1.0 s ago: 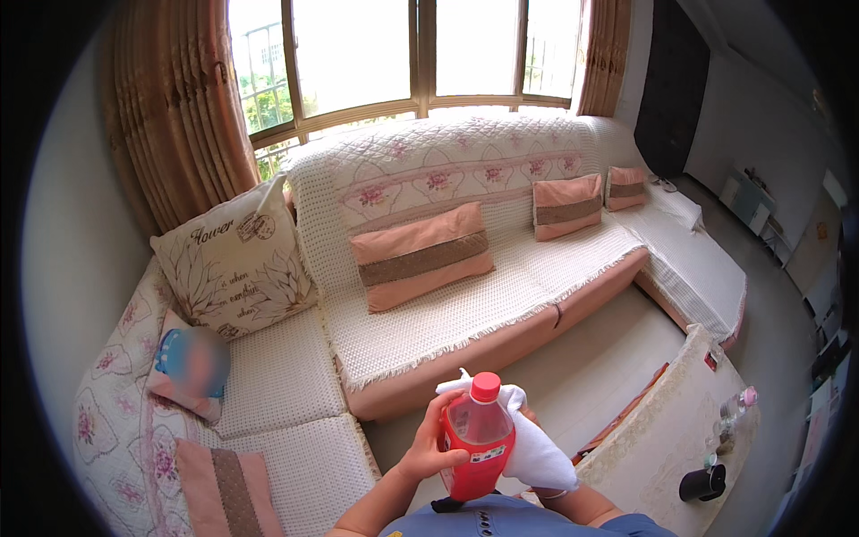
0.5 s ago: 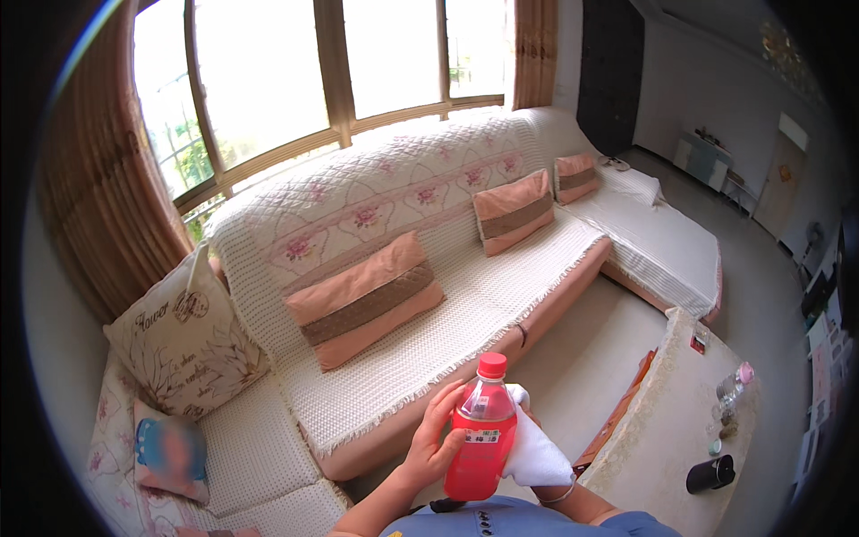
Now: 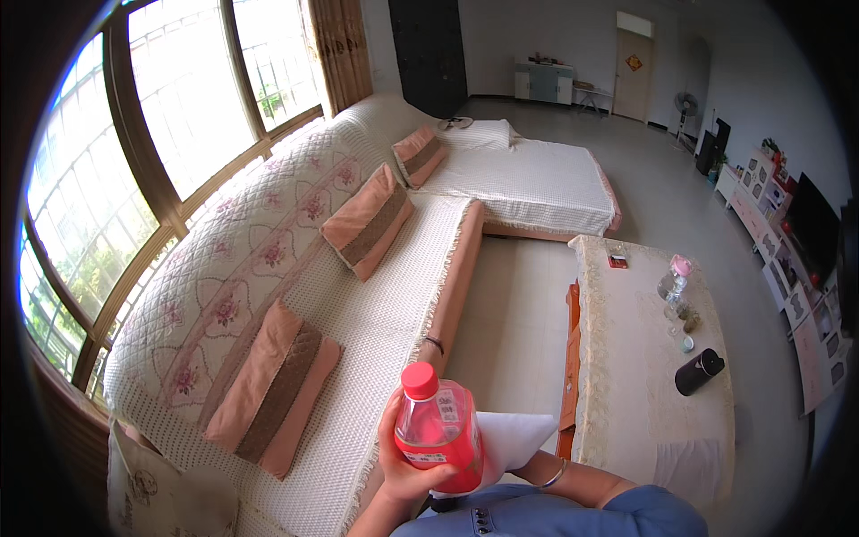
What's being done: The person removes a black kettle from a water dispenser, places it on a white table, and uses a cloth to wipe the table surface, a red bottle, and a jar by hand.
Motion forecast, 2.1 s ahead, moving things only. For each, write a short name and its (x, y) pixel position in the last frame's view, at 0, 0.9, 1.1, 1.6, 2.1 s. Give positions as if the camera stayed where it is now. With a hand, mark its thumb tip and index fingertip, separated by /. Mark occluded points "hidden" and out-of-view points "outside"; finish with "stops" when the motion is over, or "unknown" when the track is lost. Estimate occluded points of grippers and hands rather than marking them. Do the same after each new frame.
red drink bottle: (438, 432) (485, 256) (508, 222) (525, 197) (529, 163)
white cloth: (507, 440) (499, 322) (520, 264) (547, 190) (541, 163)
left hand: (455, 473)/(401, 403) (499, 286)/(465, 234) (518, 251)/(491, 204) (527, 204)/(521, 184) (533, 172)/(526, 155)
right hand: (468, 428)/(443, 424) (511, 289)/(506, 291) (535, 236)/(526, 237) (547, 172)/(537, 178) (549, 152)/(544, 156)

